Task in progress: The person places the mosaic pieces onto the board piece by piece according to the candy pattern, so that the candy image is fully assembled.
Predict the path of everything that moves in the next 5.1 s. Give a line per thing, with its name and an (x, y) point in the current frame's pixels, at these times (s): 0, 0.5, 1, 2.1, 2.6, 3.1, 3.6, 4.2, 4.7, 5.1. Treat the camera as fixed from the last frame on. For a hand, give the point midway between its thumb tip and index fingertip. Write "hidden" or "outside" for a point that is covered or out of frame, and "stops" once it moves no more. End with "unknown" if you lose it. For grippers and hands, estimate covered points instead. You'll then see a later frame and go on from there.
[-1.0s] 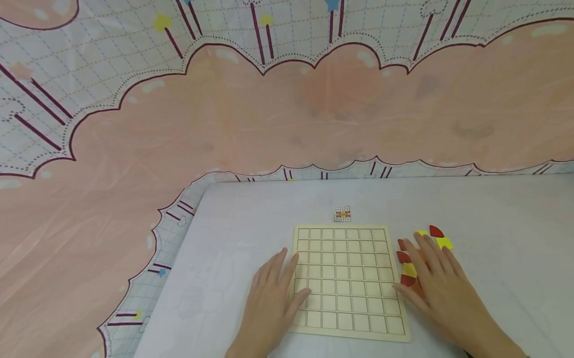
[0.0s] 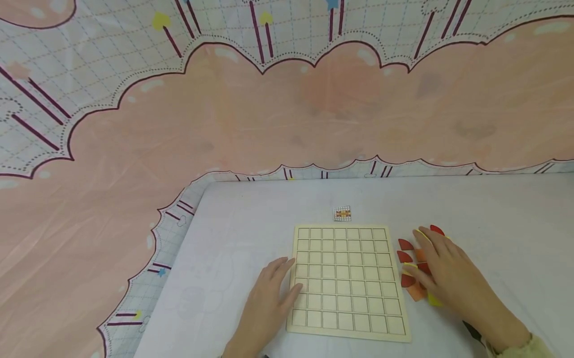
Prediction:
red quarter-circle tile: (404, 245) (404, 245) (404, 245) (404, 242) (406, 243) (411, 240) (410, 241) (393, 251) (386, 258) (385, 260)
right hand: (401, 251) (399, 248) (398, 246) (396, 246) (398, 246) (402, 247) (396, 246) (385, 252) (377, 258) (375, 261)

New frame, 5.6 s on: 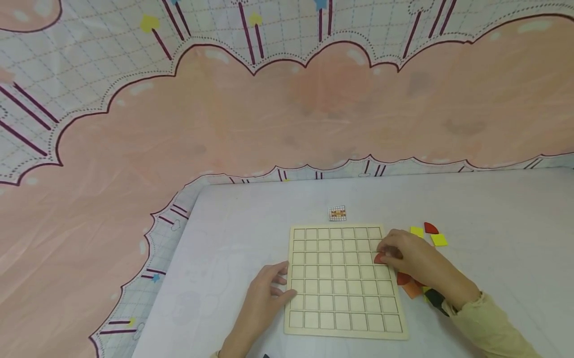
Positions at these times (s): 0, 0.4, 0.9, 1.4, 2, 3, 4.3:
red quarter-circle tile: (398, 254) (398, 254) (398, 254) (401, 251) (399, 249) (370, 254) (364, 257)
right hand: (372, 259) (378, 255) (386, 256) (389, 257) (387, 254) (361, 252) (354, 259)

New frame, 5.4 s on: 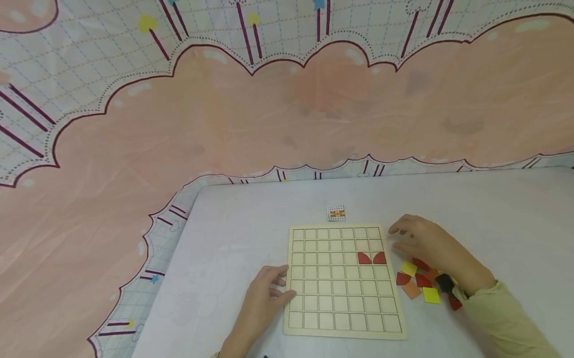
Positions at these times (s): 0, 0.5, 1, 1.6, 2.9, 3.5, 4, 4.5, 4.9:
yellow square tile: (416, 232) (416, 232) (415, 231) (414, 231) (402, 243) (387, 256) (383, 265) (382, 270) (381, 271)
right hand: (383, 242) (395, 237) (402, 233) (404, 234) (394, 245) (379, 257) (372, 266) stops

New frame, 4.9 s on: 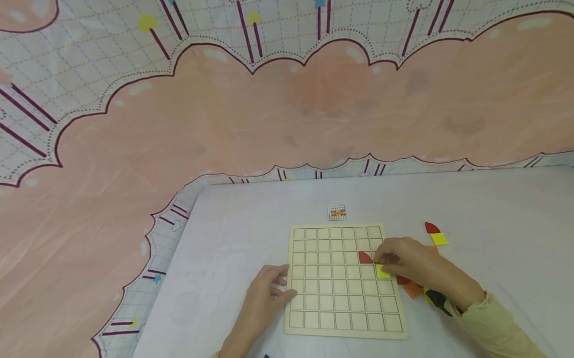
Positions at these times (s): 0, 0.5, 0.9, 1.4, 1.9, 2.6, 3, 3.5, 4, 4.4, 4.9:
orange square tile: (413, 288) (413, 288) (413, 288) (413, 288) (413, 288) (413, 288) (413, 288) (412, 288) (412, 282) (411, 275) (394, 270)
right hand: (371, 268) (370, 273) (371, 275) (381, 271) (392, 271) (402, 280) (401, 291) (402, 292) (402, 285) (401, 278) (385, 274)

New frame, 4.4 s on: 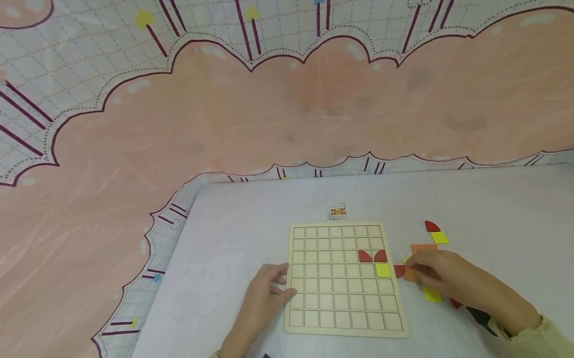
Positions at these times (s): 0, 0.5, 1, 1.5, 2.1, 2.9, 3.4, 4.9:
orange square tile: (411, 273) (394, 268) (377, 263) (370, 266) (368, 270) stops
right hand: (401, 277) (385, 273) (366, 266) (358, 268) (359, 269) (358, 270) (360, 271) (400, 269)

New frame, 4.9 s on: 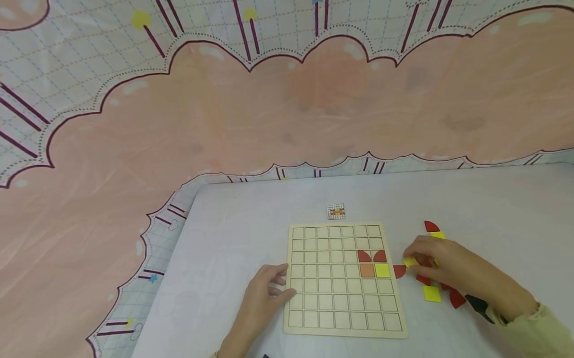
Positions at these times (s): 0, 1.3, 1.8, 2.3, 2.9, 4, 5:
red quarter-circle tile: (399, 271) (401, 270) (401, 269) (397, 269) (385, 272) (383, 280) (384, 284)
right hand: (399, 269) (389, 275) (390, 276) (387, 273) (377, 274) (377, 283) (377, 283)

